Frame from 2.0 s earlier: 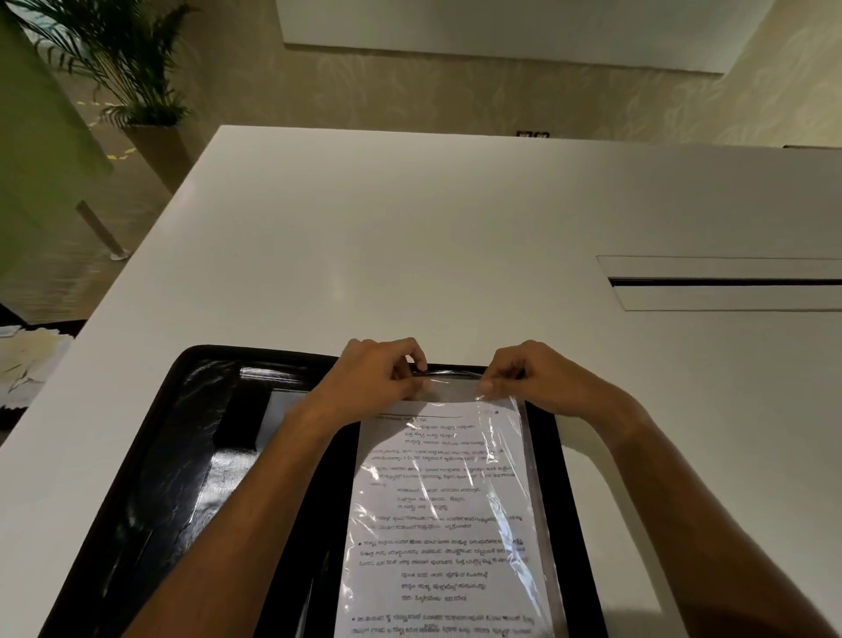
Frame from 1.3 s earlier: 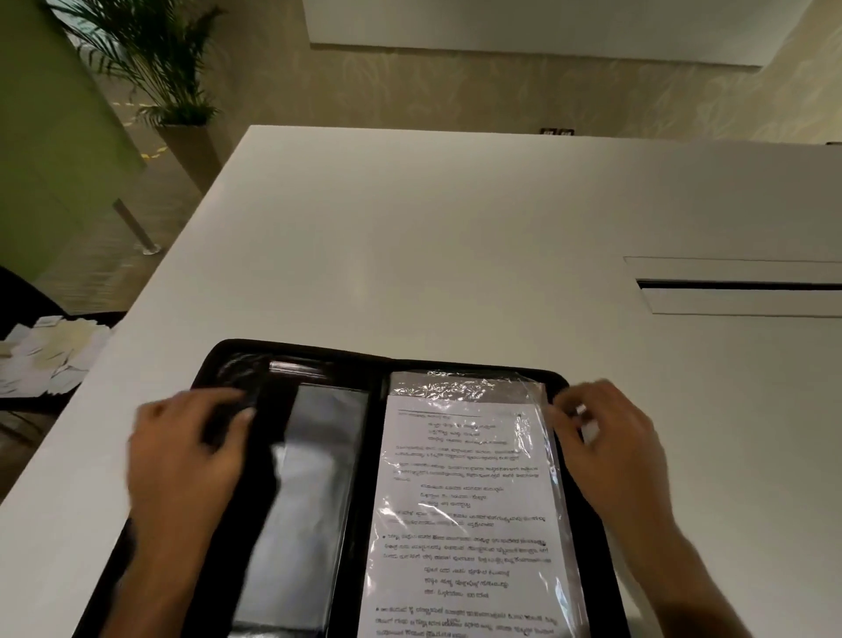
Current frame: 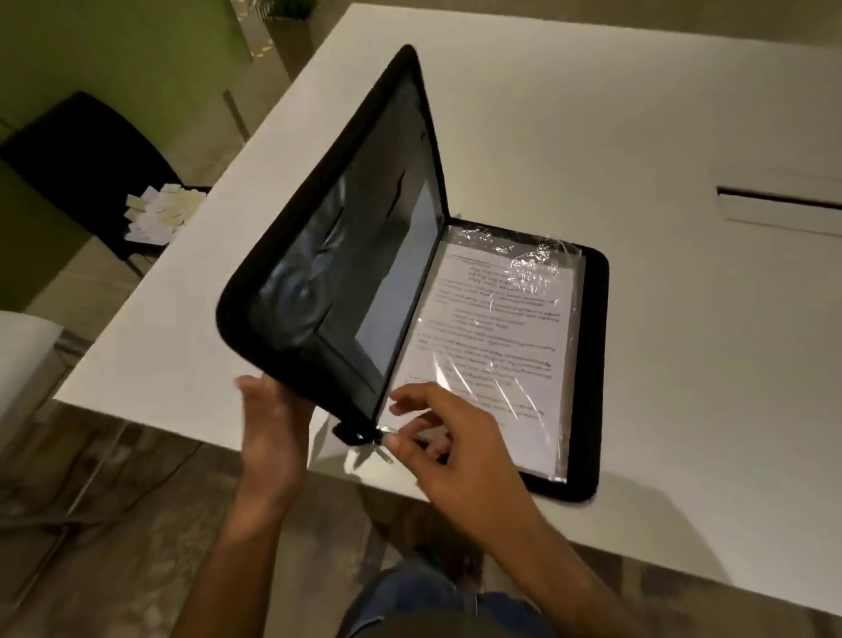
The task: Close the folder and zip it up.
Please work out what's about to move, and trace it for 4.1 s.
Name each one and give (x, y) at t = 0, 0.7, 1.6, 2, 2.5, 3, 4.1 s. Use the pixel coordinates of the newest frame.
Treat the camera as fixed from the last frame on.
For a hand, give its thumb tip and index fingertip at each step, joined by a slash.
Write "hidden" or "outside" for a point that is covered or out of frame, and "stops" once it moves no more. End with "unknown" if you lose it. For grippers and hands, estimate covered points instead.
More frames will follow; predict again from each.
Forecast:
black zip portfolio folder with blue stripe: (414, 316) (516, 348) (494, 368) (493, 366) (490, 358) (498, 352) (504, 355)
left hand: (249, 363)/(300, 332) (427, 460)/(431, 398) (364, 452)/(374, 429) (356, 452)/(366, 432) (447, 482)/(483, 435) (457, 471)/(482, 437) (618, 463)/(593, 387)
right hand: (389, 432)/(392, 396) (551, 468)/(561, 430) (360, 463)/(381, 459) (395, 457)/(403, 459) (450, 480)/(455, 466) (497, 499)/(500, 499) (601, 491)/(608, 512)

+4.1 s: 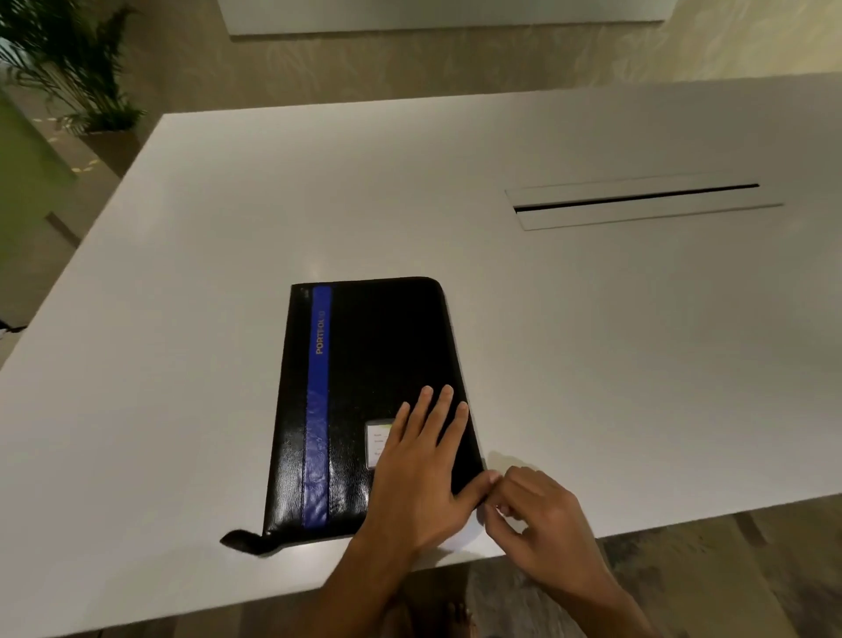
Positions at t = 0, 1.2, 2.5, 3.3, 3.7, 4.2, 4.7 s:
black zip portfolio folder with blue stripe: (372, 405) (380, 403) (378, 436) (387, 430) (390, 430) (398, 425) (397, 427)
left hand: (492, 465)/(459, 404) (472, 466)/(469, 437) (458, 355)/(432, 325) (521, 443)/(505, 365) (529, 441)/(532, 385) (517, 428)/(521, 393) (518, 443)/(523, 404)
right hand: (488, 497)/(499, 514) (492, 441)/(495, 448) (486, 395)/(491, 405) (543, 407)/(557, 415) (562, 412)/(573, 422) (565, 419)/(567, 436) (567, 395)/(577, 405)

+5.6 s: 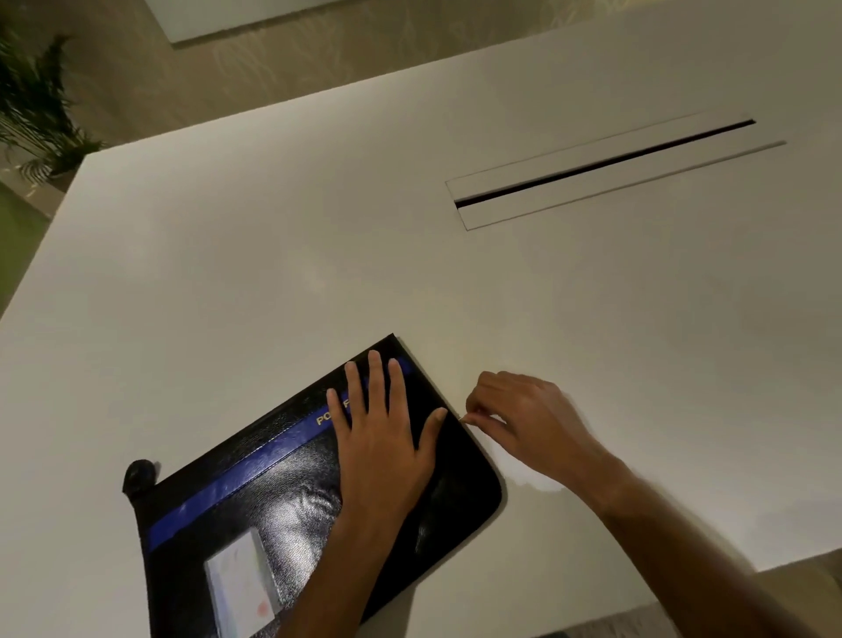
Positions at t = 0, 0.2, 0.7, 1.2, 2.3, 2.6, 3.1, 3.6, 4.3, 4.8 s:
black zip portfolio folder with blue stripe: (313, 502) (317, 496) (326, 487) (332, 477) (324, 488) (325, 497) (312, 501) (312, 462) (143, 470) (127, 488)
left hand: (436, 407)/(390, 365) (437, 408)/(391, 362) (435, 412)/(392, 364) (436, 416)/(393, 365) (435, 406)/(395, 365) (365, 395)/(328, 369) (318, 424)/(286, 399) (234, 396)/(223, 392) (30, 465)/(31, 475) (11, 492)/(6, 500)
right hand: (466, 410)/(480, 413) (461, 393)/(474, 396) (434, 354)/(444, 360) (423, 339)/(434, 345) (422, 337)/(425, 343) (449, 435)/(487, 442) (404, 532)/(443, 557) (399, 474)/(418, 412) (219, 400)/(229, 369) (196, 422)/(203, 399)

